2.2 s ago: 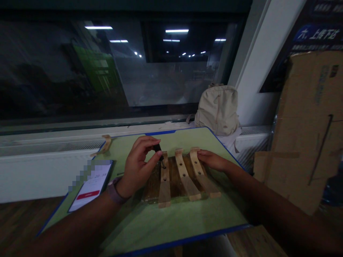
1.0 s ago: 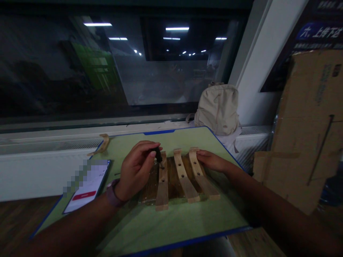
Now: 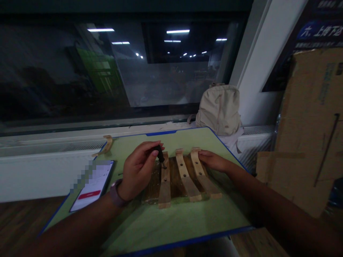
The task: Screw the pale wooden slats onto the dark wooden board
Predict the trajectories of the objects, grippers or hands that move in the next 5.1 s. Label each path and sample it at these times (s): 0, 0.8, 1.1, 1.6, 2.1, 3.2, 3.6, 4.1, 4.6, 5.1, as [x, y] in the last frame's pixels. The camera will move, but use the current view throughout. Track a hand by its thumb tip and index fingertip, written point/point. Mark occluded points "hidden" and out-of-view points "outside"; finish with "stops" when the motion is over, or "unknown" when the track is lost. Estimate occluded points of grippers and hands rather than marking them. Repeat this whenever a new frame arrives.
left hand: [156, 153]/[160, 144] [159, 153]/[162, 148] [156, 151]/[160, 144] [157, 153]/[160, 146] [157, 152]/[160, 143] [157, 150]/[159, 142] [159, 152]/[160, 148] [157, 155]/[164, 152] [156, 151]/[161, 141] [158, 153]/[160, 140]

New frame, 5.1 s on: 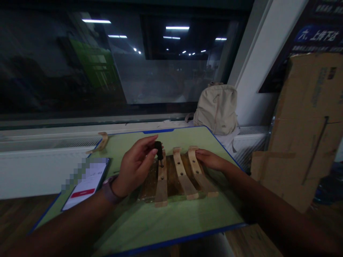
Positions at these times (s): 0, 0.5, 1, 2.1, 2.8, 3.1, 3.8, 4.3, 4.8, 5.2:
left hand: [155, 152]/[157, 138] [156, 151]/[158, 141] [155, 150]/[159, 140] [155, 150]/[159, 143] [154, 151]/[159, 143] [156, 151]/[158, 147] [156, 152]/[160, 147] [157, 150]/[157, 146] [160, 154]/[159, 146] [159, 153]/[163, 143]

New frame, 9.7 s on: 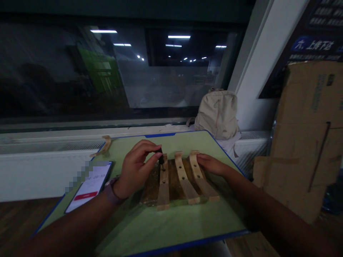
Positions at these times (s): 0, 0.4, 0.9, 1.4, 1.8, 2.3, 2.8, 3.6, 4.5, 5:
left hand: [160, 154]/[162, 150] [162, 156]/[164, 151] [163, 156]/[167, 149] [163, 156]/[169, 148] [162, 155]/[166, 143] [163, 156]/[165, 141] [163, 156]/[165, 142] [165, 158]/[165, 148] [162, 155]/[166, 146] [165, 157]/[166, 142]

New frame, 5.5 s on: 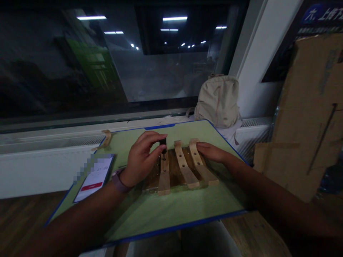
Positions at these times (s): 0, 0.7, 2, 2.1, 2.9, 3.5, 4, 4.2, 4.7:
left hand: [164, 146]/[166, 136] [161, 145]/[164, 133] [160, 144]/[166, 137] [163, 146]/[166, 139] [161, 142]/[162, 137] [158, 141]/[156, 128] [160, 143]/[161, 131] [163, 145]/[162, 136] [161, 143]/[163, 138]

